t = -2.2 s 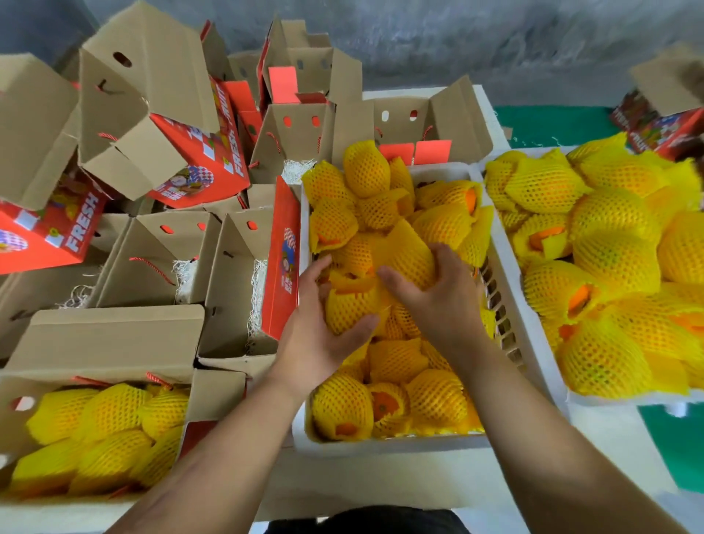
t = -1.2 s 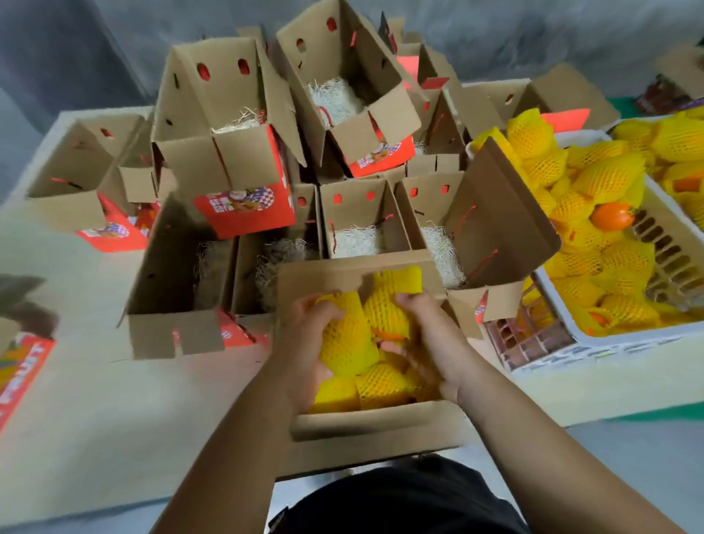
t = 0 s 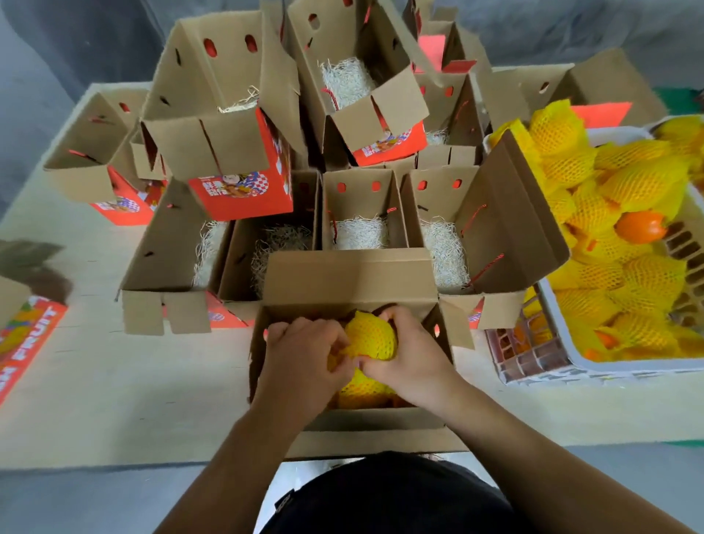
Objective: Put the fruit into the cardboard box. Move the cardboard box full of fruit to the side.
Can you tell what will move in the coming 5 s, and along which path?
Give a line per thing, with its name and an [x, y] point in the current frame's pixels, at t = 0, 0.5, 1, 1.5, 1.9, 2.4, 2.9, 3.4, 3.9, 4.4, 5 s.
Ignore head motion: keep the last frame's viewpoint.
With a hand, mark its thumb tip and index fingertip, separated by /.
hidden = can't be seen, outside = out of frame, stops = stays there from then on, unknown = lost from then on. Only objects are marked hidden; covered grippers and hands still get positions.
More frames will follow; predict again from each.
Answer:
red cardboard fruit box: [352, 352] [352, 352] [352, 352] [352, 352] [352, 352] [352, 352] [352, 352] [352, 352] [352, 352] [354, 356] [310, 403]
fruit in yellow foam net: [313, 358] [298, 348] stops
fruit in yellow foam net: [370, 336] [386, 335] [385, 337] [385, 337] [385, 337] [385, 337] [357, 363] [358, 367] [365, 365] [38, 377] [38, 377]
fruit in yellow foam net: hidden hidden hidden [489, 262] [544, 283] [445, 294] [413, 332] [400, 328] [408, 330] [83, 340] [83, 340]
left hand: [354, 355]/[345, 345] [381, 301]/[385, 308] [609, 291]/[616, 283] [582, 282]/[575, 277] [610, 287]/[591, 245] [417, 285]/[419, 268] [375, 358]/[367, 339] [351, 377]/[372, 362] [369, 335]/[375, 313] [266, 343]/[259, 317] [203, 411]/[205, 378]
right hand: [355, 362]/[376, 324] [387, 367]/[382, 297] [600, 289]/[599, 290] [539, 275]/[535, 236] [615, 292]/[614, 256] [454, 301]/[467, 273] [379, 339]/[412, 308] [386, 339]/[408, 310] [405, 348]/[412, 333] [433, 346]/[439, 317] [402, 377]/[399, 339]

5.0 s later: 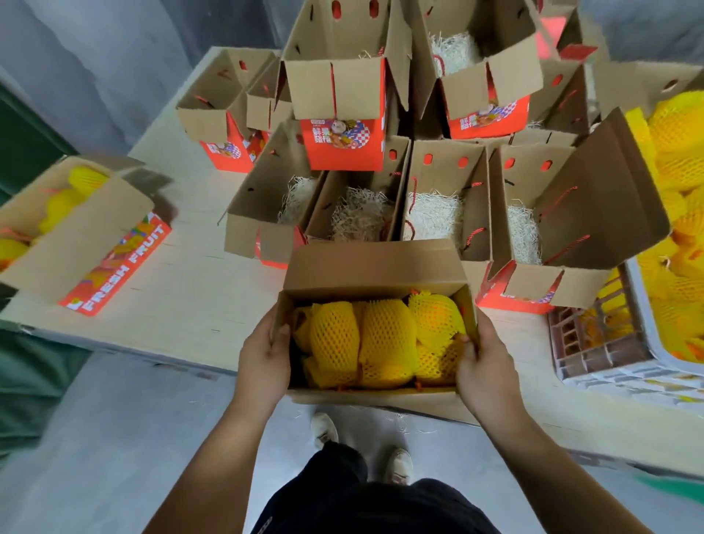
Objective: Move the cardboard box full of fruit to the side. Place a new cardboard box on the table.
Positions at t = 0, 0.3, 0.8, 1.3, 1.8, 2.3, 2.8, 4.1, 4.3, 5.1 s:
red cardboard fruit box: [376, 336] [290, 332] [125, 293] [117, 277] [107, 243] [133, 232] [155, 178] [157, 188] stops
red cardboard fruit box: [77, 237] [77, 237] [77, 237] [77, 237] [75, 225] [83, 222] [102, 175] [57, 173] [57, 173] hidden
red cardboard fruit box: [275, 198] [275, 198] [275, 198] [275, 198] [275, 198] [275, 198] [275, 198] [259, 245] [270, 292] [377, 328]
left hand: [283, 322]/[288, 296] [198, 318]/[207, 296] [36, 307]/[36, 284] [2, 278]/outside [1, 243]/outside [7, 228]/[23, 225] [50, 192]/[65, 195] [202, 256]/[204, 225] [232, 337]/[249, 313] [421, 371]/[426, 362]
right hand: [466, 334]/[468, 301] [357, 342]/[370, 298] [189, 266]/[198, 248] [132, 278]/[184, 254] [99, 230]/[157, 208] [148, 240]/[164, 213] [170, 184]/[186, 160] [189, 312]/[227, 307] [251, 368]/[286, 348] [489, 381]/[487, 380]

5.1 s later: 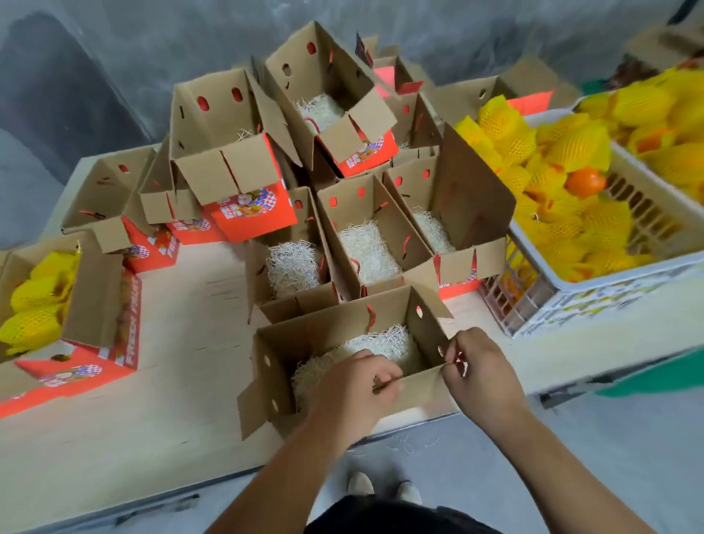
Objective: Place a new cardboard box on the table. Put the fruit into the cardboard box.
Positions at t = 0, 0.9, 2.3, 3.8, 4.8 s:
orange fruit with loose yellow net: [586, 182] [586, 182] [562, 200] [570, 189] [565, 190]
fruit in yellow foam net: hidden hidden [617, 168] [617, 168] [607, 189]
left hand: [399, 382]/[400, 372] [569, 214]/[576, 212] [544, 199]/[537, 178] [562, 201]/[549, 193] [572, 214]/[546, 177]
right hand: [457, 365]/[455, 364] [599, 237]/[590, 224] [558, 208]/[564, 190] [569, 179]/[566, 191] [593, 194]/[596, 168]

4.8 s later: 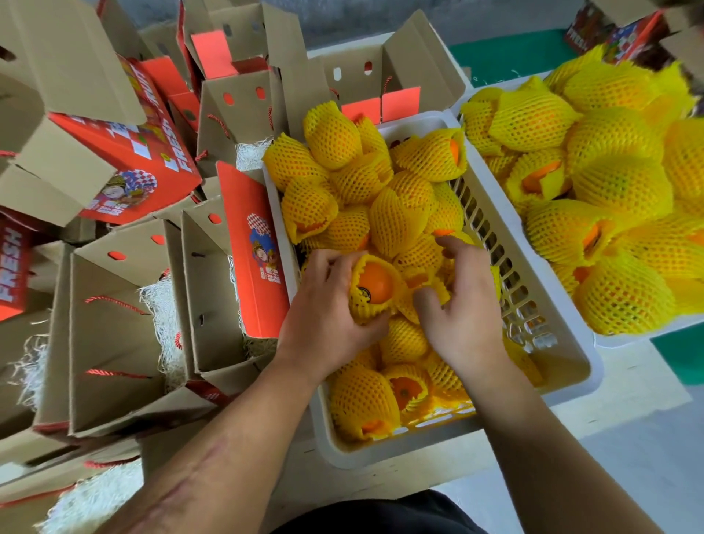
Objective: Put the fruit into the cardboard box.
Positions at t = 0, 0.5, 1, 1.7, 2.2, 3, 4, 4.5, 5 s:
orange fruit with loose yellow net: [374, 286] [371, 289] [195, 426] outside [4, 526] [43, 519] stops
fruit in yellow foam net: [427, 292] [422, 284] [296, 425] outside [100, 489] hidden [100, 495] stops
fruit in yellow foam net: [396, 220] [396, 220] [396, 220] [396, 220] [396, 220] [396, 220] [390, 217] [380, 279] [370, 292]
left hand: [392, 315]/[363, 253] [394, 306]/[363, 250] [192, 408]/[215, 346] outside/[1, 516] [17, 493]/[47, 477] outside/[21, 490] [365, 323]/[362, 324] [400, 320]/[344, 245] [394, 311]/[348, 261]
right hand: [420, 287]/[436, 240] [398, 302]/[428, 282] [278, 395]/[291, 362] outside/[11, 521] [107, 502]/[137, 449] [38, 490]/[6, 476] [371, 251]/[399, 210] [383, 293]/[384, 258] [368, 245]/[372, 216]

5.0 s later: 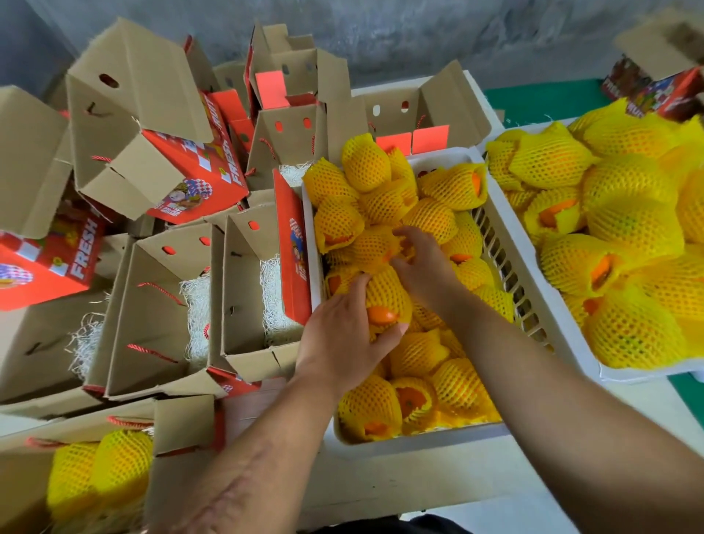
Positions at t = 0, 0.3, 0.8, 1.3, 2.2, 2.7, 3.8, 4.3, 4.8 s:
red cardboard fruit box: [99, 462] [99, 462] [99, 462] [99, 462] [99, 462] [99, 462] [117, 488] [71, 495] [71, 495]
fruit in yellow foam net: [385, 299] [384, 299] [388, 299] [73, 413] [11, 479] [12, 473] [57, 526] stops
fruit in yellow foam net: hidden [416, 265] [430, 290] [160, 363] [144, 455] hidden [152, 459] stops
left hand: [405, 320]/[369, 271] [403, 315]/[368, 271] [401, 323]/[371, 266] [82, 463]/[65, 366] outside outside outside outside [240, 383]/[254, 378]
right hand: [388, 260]/[394, 235] [391, 252]/[397, 243] [416, 297]/[429, 273] [141, 395]/[186, 326] [134, 466]/[160, 439] outside/[25, 464] [12, 519]/[26, 523] [48, 490]/[37, 477] [249, 384]/[238, 376]

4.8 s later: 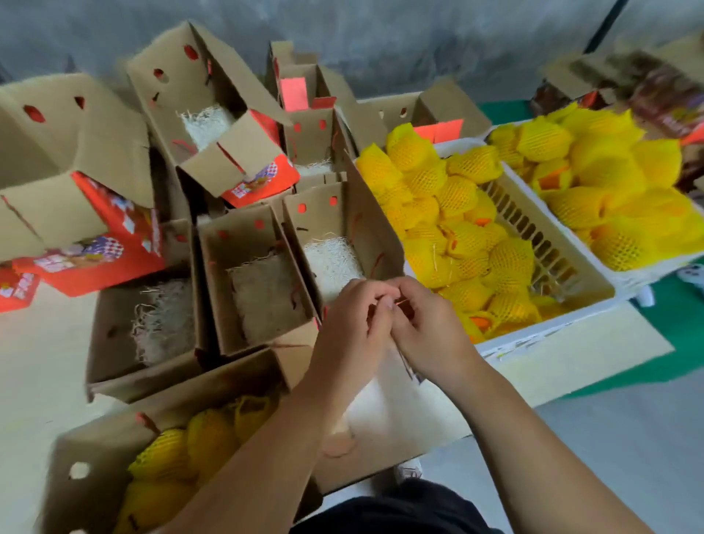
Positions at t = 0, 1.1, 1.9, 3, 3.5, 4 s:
fruit in yellow foam net: hidden [411, 250] [403, 288] [157, 458] [201, 459] [238, 435]
fruit in yellow foam net: [464, 240] [474, 232] [453, 234] [196, 485] hidden hidden
left hand: [384, 301]/[395, 295] [422, 274]/[427, 241] [422, 284]/[402, 269] [143, 432]/[142, 426] [181, 418]/[209, 431] [238, 415]/[245, 426]
right hand: [389, 302]/[379, 297] [456, 260]/[471, 226] [429, 240]/[426, 225] [180, 475]/[209, 460] [181, 481]/[197, 429] [216, 462]/[245, 413]

